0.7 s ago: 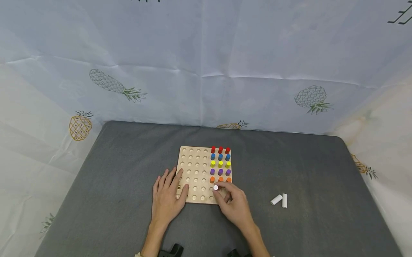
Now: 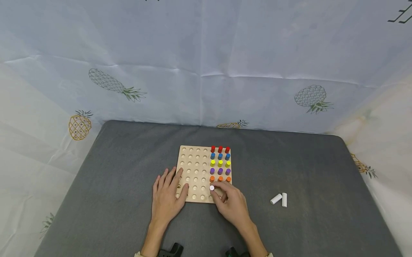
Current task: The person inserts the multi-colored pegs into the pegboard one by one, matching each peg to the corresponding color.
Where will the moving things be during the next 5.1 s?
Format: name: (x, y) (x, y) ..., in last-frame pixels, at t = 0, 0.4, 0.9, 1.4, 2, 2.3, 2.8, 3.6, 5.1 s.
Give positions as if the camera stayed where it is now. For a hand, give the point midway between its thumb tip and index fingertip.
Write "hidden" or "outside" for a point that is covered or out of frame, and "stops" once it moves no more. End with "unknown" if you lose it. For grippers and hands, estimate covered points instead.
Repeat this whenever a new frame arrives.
white cylindrical peg: (276, 198) (276, 198) (276, 198) (276, 198) (276, 198) (276, 198) (276, 198) (274, 198) (261, 189)
right hand: (210, 192) (210, 192) (216, 192) (232, 193) (254, 193) (262, 195) (271, 201) (271, 202) (260, 193)

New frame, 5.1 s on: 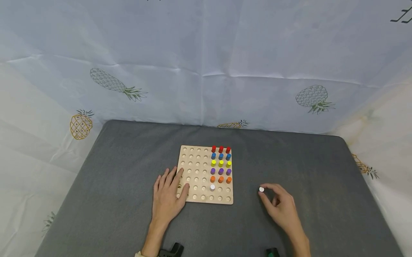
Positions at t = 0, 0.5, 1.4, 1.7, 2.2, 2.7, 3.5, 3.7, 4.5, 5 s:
white cylindrical peg: (261, 189) (251, 186) (230, 184) (225, 186) (221, 187) stops
right hand: (260, 193) (250, 190) (228, 188) (222, 190) (219, 191) (218, 193) (220, 191) (223, 190) (248, 190) (269, 192)

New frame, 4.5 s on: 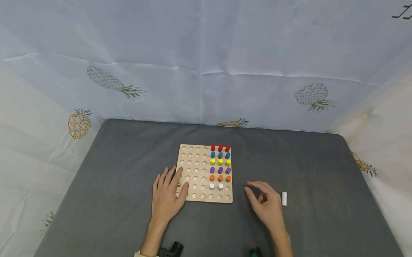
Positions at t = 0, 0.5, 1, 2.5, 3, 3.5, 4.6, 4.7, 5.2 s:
white cylindrical peg: (284, 198) (285, 199) (287, 199) (292, 203) (285, 197) (278, 191) (249, 185) (247, 185) (234, 186)
right hand: (247, 189) (269, 191) (283, 195) (292, 200) (285, 196) (279, 193) (249, 189) (246, 188) (233, 189)

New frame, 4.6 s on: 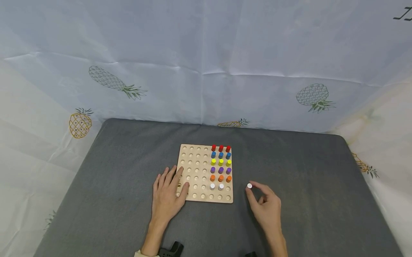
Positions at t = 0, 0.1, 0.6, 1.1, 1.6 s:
white cylindrical peg: (249, 186) (247, 186) (234, 186) (230, 187) (229, 188)
right hand: (249, 189) (247, 189) (233, 189) (228, 190) (228, 191)

